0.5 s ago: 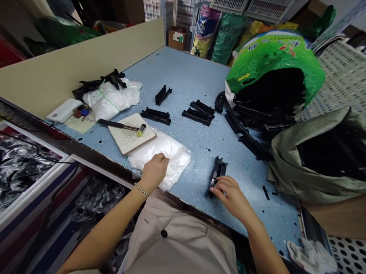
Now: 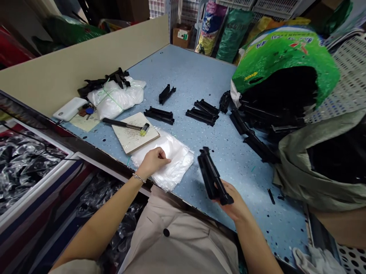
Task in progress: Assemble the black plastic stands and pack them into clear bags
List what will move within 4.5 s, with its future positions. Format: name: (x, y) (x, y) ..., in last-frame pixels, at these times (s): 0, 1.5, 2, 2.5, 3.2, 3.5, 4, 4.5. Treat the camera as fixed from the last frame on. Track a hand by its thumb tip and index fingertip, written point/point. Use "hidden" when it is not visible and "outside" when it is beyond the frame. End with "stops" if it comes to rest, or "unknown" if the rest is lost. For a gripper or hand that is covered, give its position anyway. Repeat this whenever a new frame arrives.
black plastic stand: (213, 177) (184, 165) (134, 220) hidden hidden hidden hidden hidden
black plastic stand: (200, 117) (200, 117) (200, 117) (202, 117) (210, 177) (204, 166) (215, 189) (242, 205)
black plastic stand: (260, 148) (260, 148) (260, 148) (260, 148) (260, 148) (260, 148) (249, 143) (219, 172)
clear plastic bag: hidden (175, 156) (135, 206) hidden hidden hidden hidden hidden
left hand: (170, 162)/(163, 160) (168, 181)/(184, 169) (138, 224)/(151, 211) (168, 193)/(173, 187) (215, 169)/(211, 153) (207, 156)/(206, 152) (218, 176)/(215, 171) (232, 169)/(228, 169)
right hand: (215, 183)/(210, 186) (182, 172)/(179, 171) (179, 179)/(176, 176) (206, 125)/(210, 121) (221, 156)/(219, 160) (206, 188)/(208, 190) (255, 146)/(252, 141) (241, 162)/(235, 157)

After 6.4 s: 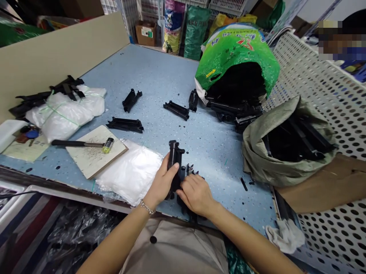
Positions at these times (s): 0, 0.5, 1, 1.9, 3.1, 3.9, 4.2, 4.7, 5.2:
black plastic stand: (174, 167) (184, 192) (193, 173) stops
black plastic stand: (176, 110) (174, 109) (170, 153) (168, 176) (184, 168) stops
black plastic stand: (193, 100) (193, 100) (193, 100) (193, 100) (170, 153) (160, 186) (172, 172) (169, 172) (154, 221)
left hand: (176, 164)/(173, 152) (184, 187)/(179, 176) (173, 153)/(159, 144) (174, 172)/(166, 151) (167, 142)/(169, 140) (162, 171)/(170, 174) (171, 162)/(175, 167) (164, 166)/(170, 165) (159, 190)/(170, 219)
right hand: (179, 191)/(184, 191) (182, 118)/(182, 109) (180, 159)/(178, 158) (181, 161)/(178, 175) (186, 163)/(183, 163) (196, 193)/(193, 194) (208, 180)/(207, 169) (170, 198)/(169, 176) (178, 200)/(162, 194)

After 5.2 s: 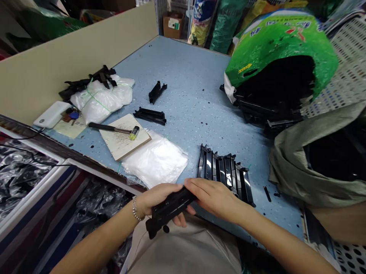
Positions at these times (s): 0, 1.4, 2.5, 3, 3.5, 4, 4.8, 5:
black plastic stand: (205, 163) (205, 163) (197, 163) (190, 176) (190, 179) (184, 181) (176, 176) (173, 172)
black plastic stand: (172, 209) (172, 179) hidden hidden hidden hidden hidden hidden
left hand: (181, 182)/(190, 211) (143, 163)/(152, 162) (163, 175)/(163, 171) (162, 166)/(159, 169) (160, 165)/(156, 169) (160, 165)/(154, 169) (155, 164)/(158, 160) (153, 164)/(158, 159)
right hand: (199, 195)/(184, 186) (186, 180)/(173, 189) (204, 174)/(207, 170) (193, 188)/(190, 186) (196, 193)/(194, 195) (194, 193)/(181, 194) (186, 188)/(173, 190) (182, 184)/(172, 183)

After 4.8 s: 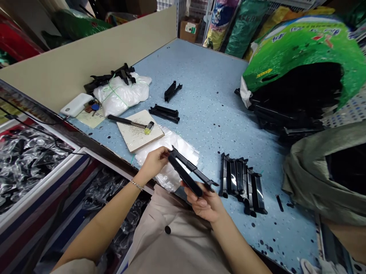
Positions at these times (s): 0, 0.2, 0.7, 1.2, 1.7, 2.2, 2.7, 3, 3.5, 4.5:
black plastic stand: (228, 175) (228, 175) (228, 175) (228, 175) (228, 175) (226, 174) (216, 173) (198, 178) (193, 174) (198, 185)
black plastic stand: (190, 171) (185, 168) (191, 171) (181, 169) (162, 193) hidden hidden hidden hidden hidden
clear plastic bag: (176, 152) (175, 153) (170, 148) (170, 157) (160, 175) hidden hidden hidden hidden hidden
left hand: (167, 159)/(170, 156) (165, 159)/(170, 155) (152, 156)/(161, 145) (164, 173)/(180, 156) (163, 219)/(174, 206) (173, 178)/(171, 177) (178, 161)/(173, 164) (176, 161)/(171, 162) (172, 162)/(182, 153) (170, 179)/(180, 156)
right hand: (198, 185)/(185, 185) (192, 181)/(182, 180) (197, 186)/(189, 184) (187, 180)/(181, 182) (182, 207)/(175, 191) (226, 180)/(226, 173) (223, 182)/(222, 175) (204, 187)/(197, 188) (197, 186)/(186, 183) (199, 191)/(187, 187)

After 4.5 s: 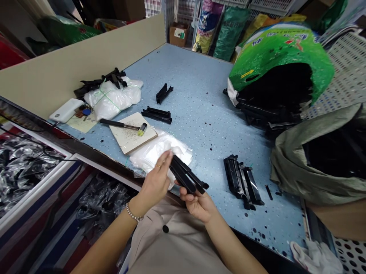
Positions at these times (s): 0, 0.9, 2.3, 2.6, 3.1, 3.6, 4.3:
black plastic stand: (235, 177) (221, 176) (195, 163) (190, 164) (181, 164) (181, 155) hidden
clear plastic bag: hidden hidden hidden hidden (167, 150) (179, 152) hidden
left hand: (165, 176)/(173, 153) (160, 189)/(161, 192) (165, 154)/(166, 157) (166, 154)/(164, 158) (158, 157)/(163, 154) (173, 181)/(187, 164) unknown
right hand: (193, 185)/(182, 183) (229, 172)/(224, 157) (197, 174)/(190, 178) (195, 176)/(188, 180) (183, 174)/(174, 174) (183, 166)/(181, 168) (256, 181)/(257, 176)

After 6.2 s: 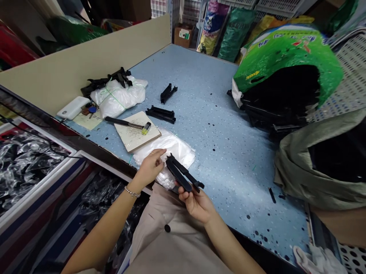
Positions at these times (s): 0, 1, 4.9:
black plastic stand: (161, 114) (158, 112) (197, 119)
bunch of black plastic parts: (106, 81) (106, 81) (166, 87)
left hand: (162, 163)/(169, 153) (146, 194)/(153, 187) (167, 85)/(168, 86)
right hand: (190, 188)/(179, 185) (167, 123)/(165, 113) (200, 126)/(202, 121)

